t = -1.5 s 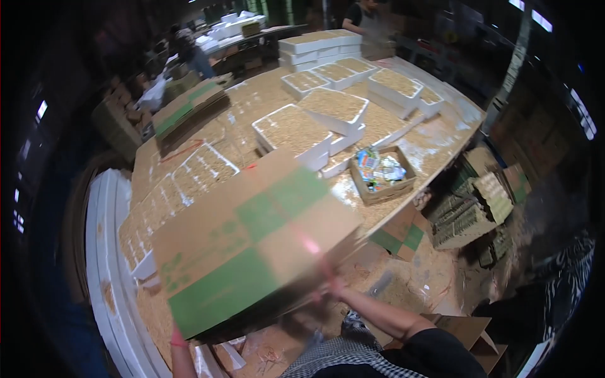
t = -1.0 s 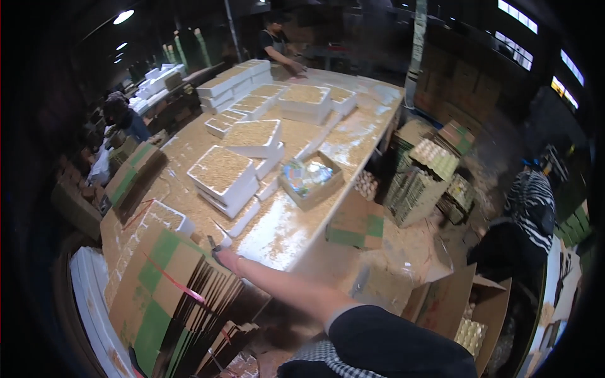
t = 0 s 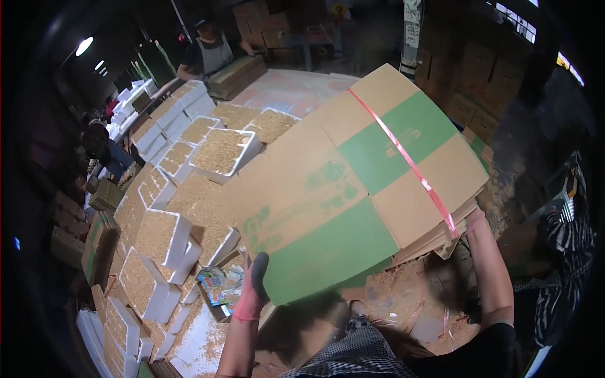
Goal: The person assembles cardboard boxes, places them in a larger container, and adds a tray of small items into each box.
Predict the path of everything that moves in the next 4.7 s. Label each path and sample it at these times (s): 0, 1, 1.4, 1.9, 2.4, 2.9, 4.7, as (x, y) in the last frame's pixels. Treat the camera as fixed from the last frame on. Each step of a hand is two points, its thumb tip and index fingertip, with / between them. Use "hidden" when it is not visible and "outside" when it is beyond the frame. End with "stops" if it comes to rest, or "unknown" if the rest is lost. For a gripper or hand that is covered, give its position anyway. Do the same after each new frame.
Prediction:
bundle of flat green-brown cartons with red strap: (354, 189) (292, 231) stops
stack of plain cardboard sheets: hidden hidden hidden hidden hidden (264, 313) (290, 322)
left hand: (259, 254)/(268, 245) (326, 285)/(323, 257) (329, 331)/(331, 321) (290, 354)/(289, 345) (291, 314)/(289, 310) (225, 310)/(229, 302) (280, 317)/(271, 312)
right hand: (424, 178)/(421, 161) (439, 216)/(437, 210) (351, 303)/(352, 290) (246, 309)/(239, 298) (343, 310)/(346, 306) (278, 322)/(282, 319) (263, 351)/(265, 345)

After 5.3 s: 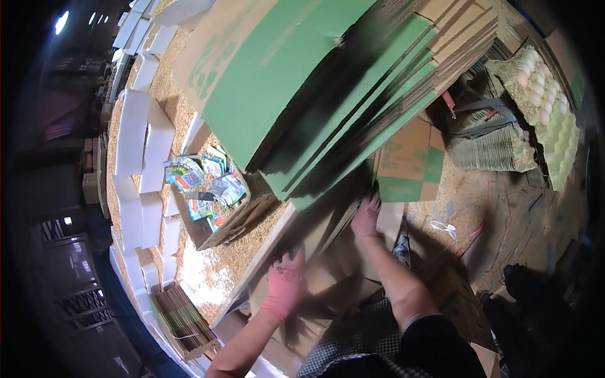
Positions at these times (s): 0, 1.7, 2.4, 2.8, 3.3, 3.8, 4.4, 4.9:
stack of plain cardboard sheets: (321, 255) hidden (116, 202) (167, 153) (134, 180) (84, 201) (105, 245) (104, 276)

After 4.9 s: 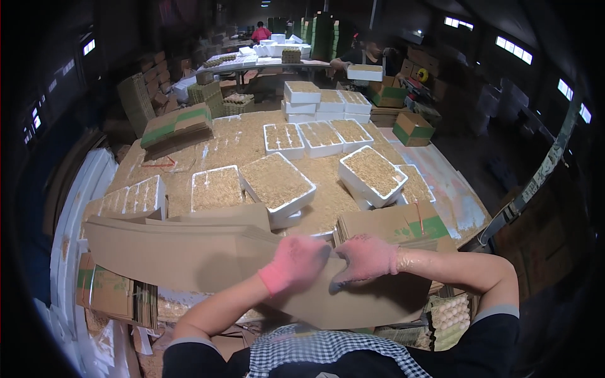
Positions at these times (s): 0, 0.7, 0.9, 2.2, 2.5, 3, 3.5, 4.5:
stack of plain cardboard sheets: (255, 265) (213, 251) (201, 262) (186, 241) (190, 251) (179, 243) (218, 185) (198, 167)
left hand: (320, 261)/(323, 248) (348, 228)/(339, 226) (348, 233)/(359, 225) (266, 213)/(261, 207) (211, 263)/(191, 227) (187, 256)/(186, 231) (220, 194)/(219, 169) (214, 118)/(209, 125)
right hand: (334, 286)/(347, 263) (313, 220)/(314, 179) (281, 259)/(278, 240) (284, 184)/(270, 125) (238, 255)/(227, 206) (234, 249)/(224, 215) (255, 185)/(253, 167) (277, 157)/(273, 108)

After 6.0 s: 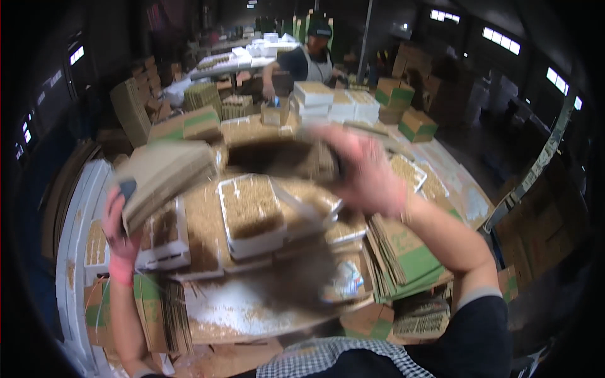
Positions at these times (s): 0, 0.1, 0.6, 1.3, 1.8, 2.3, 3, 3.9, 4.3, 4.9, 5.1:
bundle of flat green-brown cartons with red strap: (411, 250) (411, 250) (411, 250) (411, 250) (411, 250) (411, 250) (411, 250) (411, 250) (411, 250) (425, 242) (422, 247)
stack of plain cardboard sheets: (170, 175) (130, 140) (345, 167) stops
loose flat green-brown carton: (367, 321) (367, 321) (367, 321) (352, 324) (354, 326) (362, 318) hidden hidden hidden hidden hidden
plain cardboard sheet: hidden hidden hidden hidden hidden hidden hidden (330, 335) (391, 159) stops
left hand: (136, 214)/(123, 196) (123, 175)/(113, 157) (325, 345)/(340, 327) (297, 347)/(291, 346) (320, 349)/(313, 351) (277, 302)/(275, 303) (318, 354)/(316, 352) (329, 326)/(325, 326) (358, 350)/(360, 348) (388, 252)/(374, 248) (384, 267)/(365, 260)
right hand: (338, 160)/(316, 129) (329, 119)/(331, 84) (413, 299)/(419, 290) (349, 344)/(347, 345) (366, 342)/(363, 340) (363, 339)/(360, 336) (338, 342)/(337, 341) (346, 351)/(345, 354) (400, 339)/(400, 336) (455, 233)/(449, 232) (452, 251)/(449, 244)

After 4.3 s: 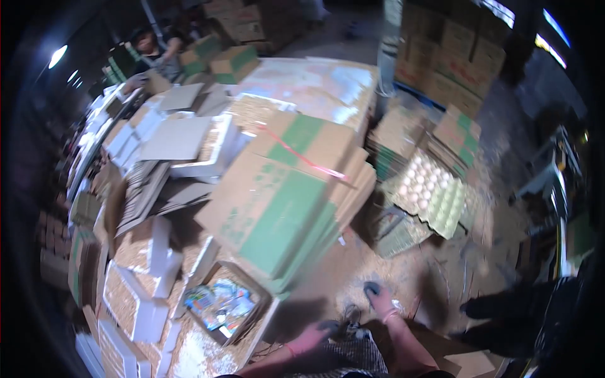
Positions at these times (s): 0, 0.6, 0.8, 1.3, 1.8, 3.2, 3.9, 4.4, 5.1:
bundle of flat green-brown cartons with red strap: (284, 194) (278, 202) (272, 220) (271, 217) (279, 204) (279, 204) (279, 204) (254, 213) (304, 211)
stack of pulp egg trays with eggs: (425, 198) (425, 198) (425, 198) (425, 198) (428, 181) (465, 223) (476, 199) hidden hidden
green-brown cardboard box: hidden hidden hidden hidden hidden hidden hidden (250, 203) (270, 145)
left hand: (331, 333)/(334, 326) (234, 243)/(225, 246) (228, 274)/(212, 278) (217, 282)/(213, 281) (291, 212)/(280, 179) (290, 177)/(278, 159) (293, 189)/(281, 166) (202, 284)/(183, 285) (209, 183)/(148, 152)
right hand: (366, 290)/(366, 285) (317, 133)/(315, 136) (327, 160)/(324, 151) (336, 157)/(334, 149) (421, 232)/(426, 204) (478, 242)/(476, 228) (443, 177)/(442, 165) (320, 148)/(315, 138) (314, 86)/(296, 81)

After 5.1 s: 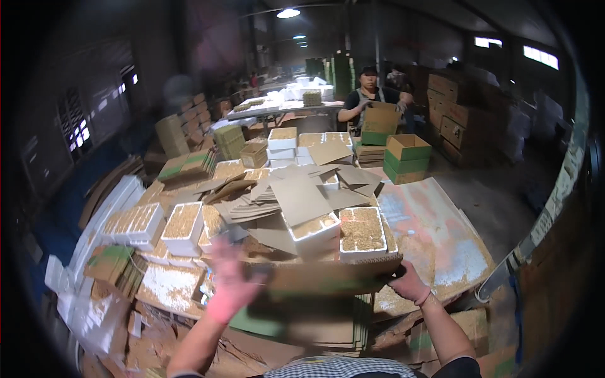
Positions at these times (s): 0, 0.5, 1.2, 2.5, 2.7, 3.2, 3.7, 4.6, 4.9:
green-brown cardboard box: (317, 283) (282, 265) (308, 287) (277, 302) (287, 294) (285, 302) (286, 289) (287, 289) (292, 293)
white foam tray of eggs and husks: (310, 227) hidden hidden (307, 232) (305, 221) (325, 242) (287, 280) (300, 287) (295, 292)
left hand: (255, 273)/(238, 239) (313, 281)/(320, 266) (311, 284)/(307, 264) (234, 294)/(228, 280) (235, 292)/(228, 280) (256, 267)/(263, 259) (253, 263)/(258, 257) (240, 275)/(236, 270) (245, 289)/(238, 281)
right hand: (384, 278)/(381, 262) (324, 242)/(326, 208) (331, 236)/(320, 224) (322, 226)/(337, 226) (307, 223)/(311, 223) (379, 213)/(371, 216) (325, 273)/(316, 260) (372, 317)/(372, 309) (372, 258)/(372, 252)

